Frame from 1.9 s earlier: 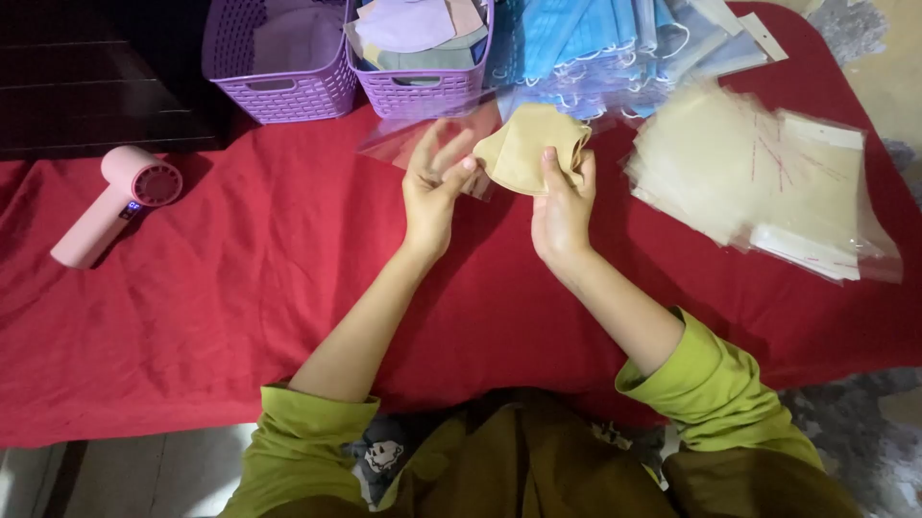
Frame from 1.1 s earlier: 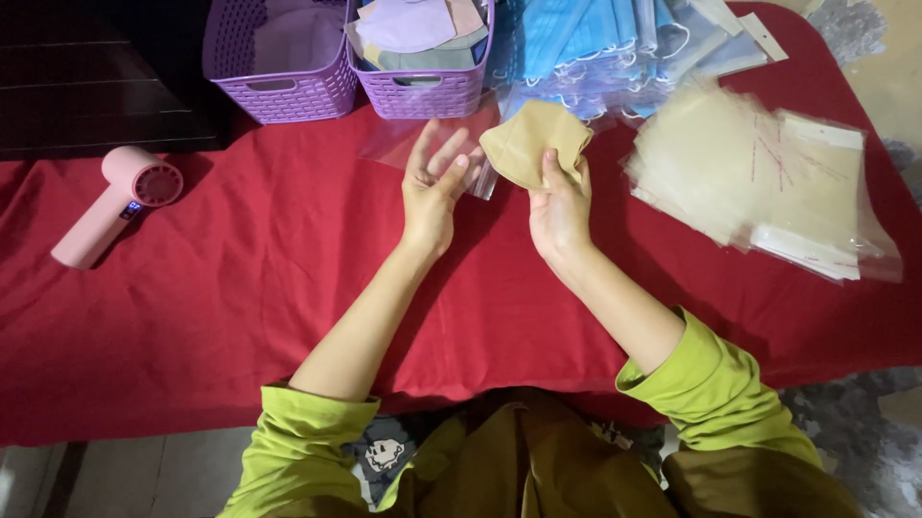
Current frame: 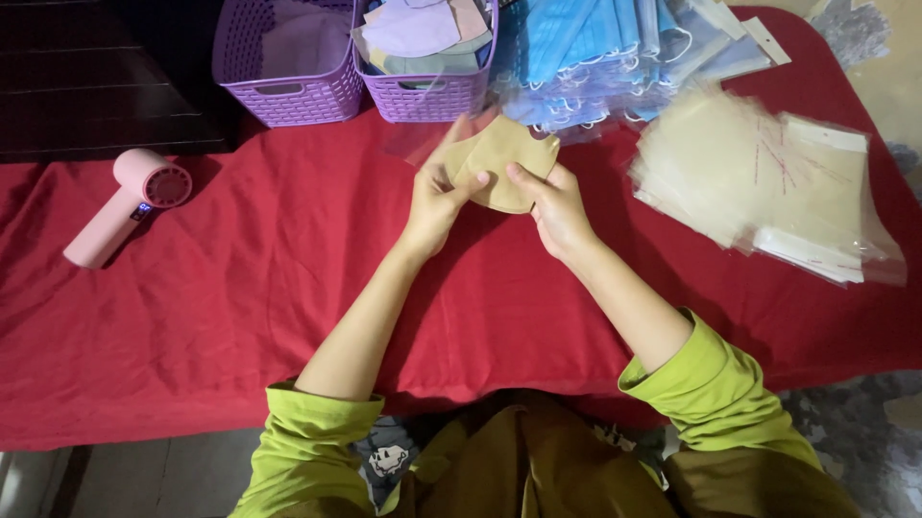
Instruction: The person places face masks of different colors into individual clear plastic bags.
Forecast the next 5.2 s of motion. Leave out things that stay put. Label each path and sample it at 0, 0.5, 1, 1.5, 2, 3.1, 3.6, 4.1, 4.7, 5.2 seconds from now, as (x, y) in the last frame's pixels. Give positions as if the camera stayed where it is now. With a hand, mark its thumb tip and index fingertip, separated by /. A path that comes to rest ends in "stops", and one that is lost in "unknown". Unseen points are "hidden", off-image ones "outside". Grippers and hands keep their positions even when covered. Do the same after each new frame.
beige face mask: (498, 164) (489, 156) (485, 158) (485, 153) (479, 149) (478, 152) (469, 161) (477, 161) (464, 146) (474, 156)
clear plastic bag: (449, 135) (448, 131) (452, 133) (450, 140) (446, 137) (451, 141) (448, 152) (458, 153) (448, 143) (466, 156)
left hand: (487, 172)/(464, 113) (471, 165)/(463, 129) (473, 165)/(473, 144) (483, 179)/(477, 174) (477, 170)/(476, 152) (486, 177)/(481, 162) (479, 167)/(470, 142) (483, 192)/(485, 156) (473, 175)/(461, 148) (487, 177)/(478, 142)
right hand: (507, 162)/(512, 146) (521, 162)/(514, 159) (509, 166)/(528, 124) (522, 159)/(537, 138) (520, 154)/(526, 131) (523, 155)/(538, 126) (517, 163)/(537, 122) (517, 159)/(553, 103) (522, 157)/(530, 132) (516, 158)/(517, 137)

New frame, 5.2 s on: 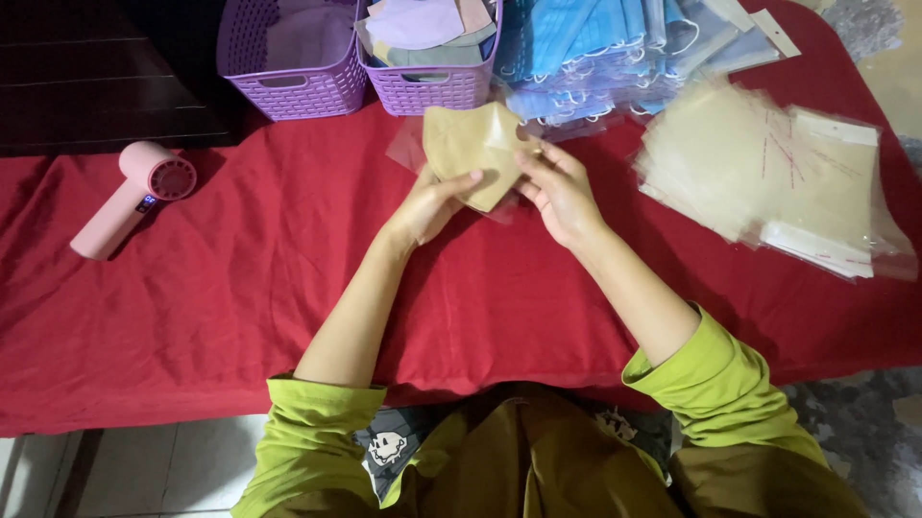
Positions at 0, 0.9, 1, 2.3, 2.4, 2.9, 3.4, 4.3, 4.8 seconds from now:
beige face mask: (475, 151) (490, 139) (483, 132) (498, 195) (494, 200) (485, 189) (485, 190) (482, 188) (478, 173)
clear plastic bag: (467, 151) (482, 143) (474, 137) (498, 195) (494, 198) (488, 186) (488, 184) (483, 183) (478, 170)
left hand: (488, 172)/(480, 137) (486, 185)/(483, 147) (485, 180)/(478, 144) (459, 177)/(473, 140) (468, 179)/(486, 132) (469, 161)/(470, 137) (477, 163)/(472, 140) (461, 154)/(458, 139) (449, 142)/(446, 127)
right hand: (517, 153)/(519, 132) (530, 149)/(564, 134) (532, 149)/(566, 133) (523, 155)/(518, 156) (518, 165)/(516, 162) (521, 165)/(521, 139) (507, 175)/(503, 154) (517, 164)/(525, 133) (516, 171)/(535, 133)

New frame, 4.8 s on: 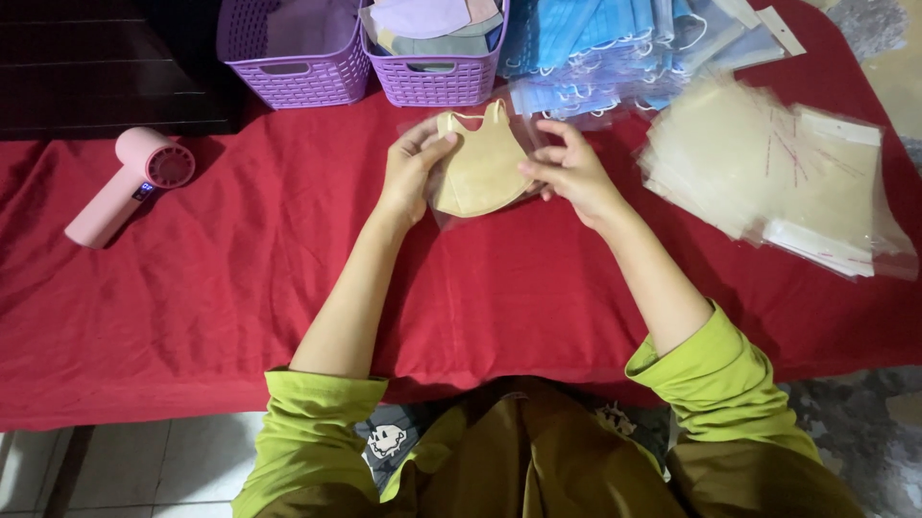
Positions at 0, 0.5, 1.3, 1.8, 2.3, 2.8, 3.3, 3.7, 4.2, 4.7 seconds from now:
beige face mask: (483, 165) (416, 157) (308, 159) stops
clear plastic bag: (483, 163) (419, 151) (302, 161) stops
clear plastic bag: hidden hidden hidden hidden (723, 152) (713, 66) (492, 162) (507, 162) (506, 171) (507, 182)
lavender face mask: (419, 14) (419, 14) (419, 14) (419, 14) (419, 14) (419, 14) (419, 14) (419, 14) (421, 1) (535, 153)
left hand: (453, 133)/(450, 119) (422, 160)/(436, 162) (347, 144)/(321, 124) (348, 141)/(314, 126) (355, 138)/(317, 122) (396, 128)/(390, 113) (389, 143)/(372, 115) (469, 31)/(429, 43) (421, 24)/(439, 14) (506, 170)/(509, 175)
right hand: (521, 164)/(539, 126) (570, 121)/(583, 98) (706, 155)/(729, 160) (706, 158)/(728, 162) (712, 164)/(728, 164) (698, 82)/(702, 89) (508, 224)/(514, 195) (504, 228)/(513, 199) (502, 199)/(514, 194) (572, 126)/(570, 102)

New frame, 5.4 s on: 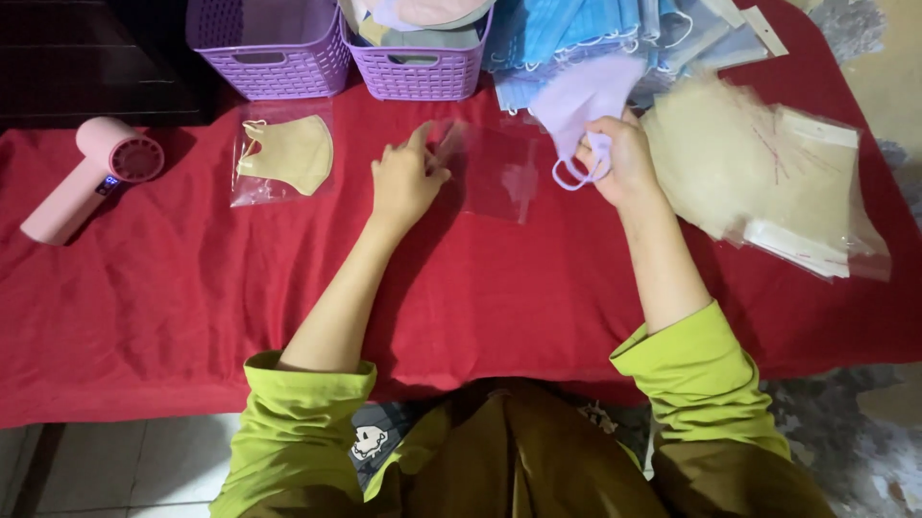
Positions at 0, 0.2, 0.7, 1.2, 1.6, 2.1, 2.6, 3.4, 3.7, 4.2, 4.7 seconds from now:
clear plastic bag: (490, 170) (476, 158) (482, 147) (461, 138) (437, 142) (415, 128) (412, 122) (406, 117) (413, 122) (414, 139) (411, 138)
lavender face mask: (583, 104) (583, 110) (516, 144) (532, 136) (521, 147) (542, 115) (529, 142) (550, 103) (602, 87) (530, 117) (510, 140)
left hand: (449, 177)/(430, 126) (439, 158)/(431, 95) (439, 133)/(387, 72) (481, 158)/(450, 106) (472, 148)/(468, 139) (428, 122)/(424, 120) (418, 121)/(417, 118) (418, 116)/(414, 113) (426, 120)/(422, 114) (438, 128)/(438, 120) (440, 136)/(447, 124)
right hand: (580, 120)/(592, 86) (590, 128)/(627, 52) (547, 128)/(518, 137) (526, 130)/(527, 130) (511, 140)/(513, 145) (533, 134)/(555, 102) (527, 150)/(578, 67) (551, 122)/(559, 97) (592, 104)/(609, 108) (542, 130)/(541, 113) (507, 144)/(509, 125)

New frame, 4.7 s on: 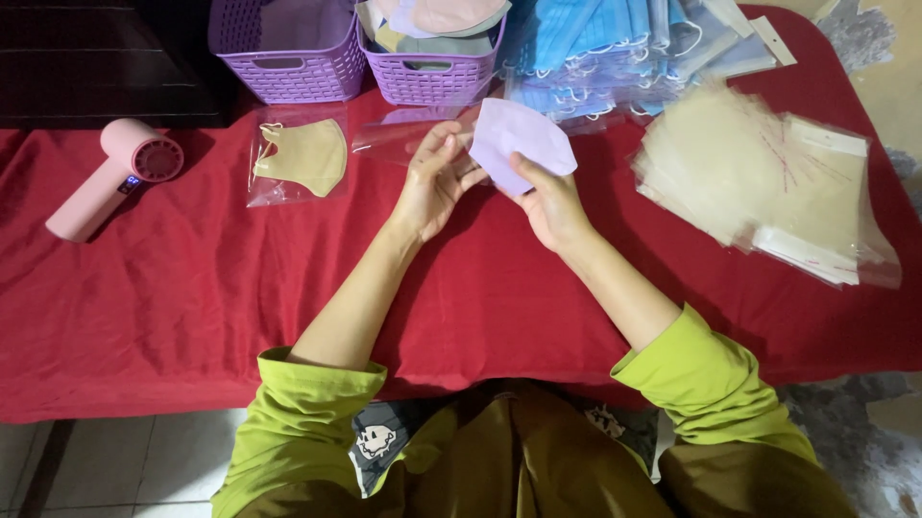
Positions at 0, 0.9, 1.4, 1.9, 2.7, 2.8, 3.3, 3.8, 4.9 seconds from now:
clear plastic bag: (422, 141) (428, 134) (440, 135) (452, 138) (472, 141) (473, 141) (468, 142) stops
lavender face mask: (519, 144) (530, 142) (525, 147) (535, 140) (537, 138) (536, 136) (512, 145) stops
left hand: (451, 139)/(457, 128) (440, 125)/(442, 127) (453, 136)/(453, 127) (476, 151)/(475, 112) (497, 161)/(491, 114) (497, 163)/(492, 117) (489, 157)/(487, 131) (498, 168)/(494, 150) (488, 153)/(490, 135)
right hand: (516, 147)/(518, 129) (518, 148)/(530, 134) (510, 155)/(522, 139) (524, 148)/(543, 126) (518, 147)/(536, 122) (520, 149)/(535, 121) (506, 157)/(514, 134) (505, 166)/(503, 150) (521, 152)/(492, 135)

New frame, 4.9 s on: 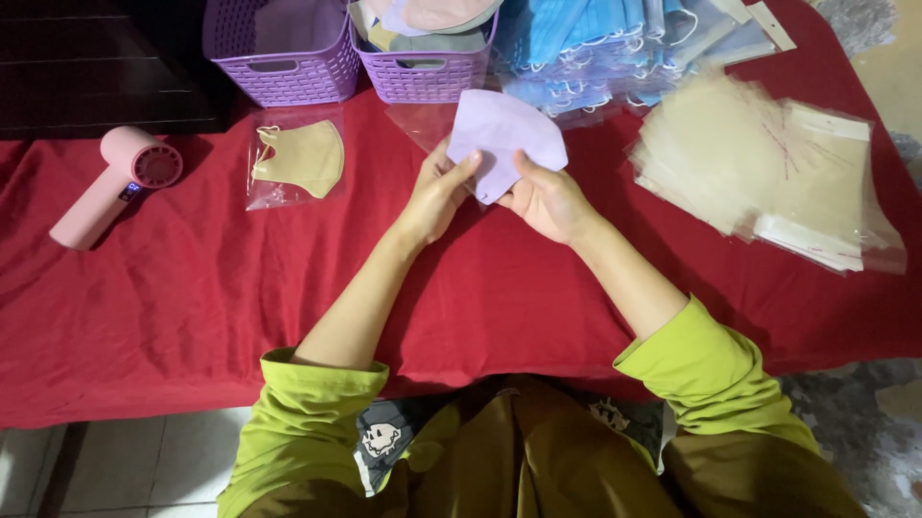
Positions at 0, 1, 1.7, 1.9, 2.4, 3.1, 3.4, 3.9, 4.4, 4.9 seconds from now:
clear plastic bag: (455, 140) (457, 133) (501, 151) (496, 148) (472, 146) (331, 103) (257, 111) (286, 156) (312, 160) (281, 167)
lavender face mask: (503, 141) (489, 114) (512, 141) (506, 138) (478, 132) (321, 94) (252, 109) (295, 152) (306, 153) (276, 162)
left hand: (482, 150)/(484, 132) (474, 149)/(477, 124) (501, 171)/(502, 157) (495, 158)/(506, 150) (481, 162)/(474, 130) (320, 112)/(234, 115) (238, 130)/(220, 122) (234, 157)/(175, 165) (358, 151)/(312, 128) (329, 140)/(276, 132)
right hand: (516, 148)/(486, 131) (524, 142)/(509, 132) (533, 134)/(499, 134) (512, 151)/(501, 130) (529, 136)/(537, 111) (548, 124)/(554, 105) (551, 122)/(556, 103) (557, 120)/(563, 100) (657, 75)/(675, 58) (734, 76)/(745, 57)

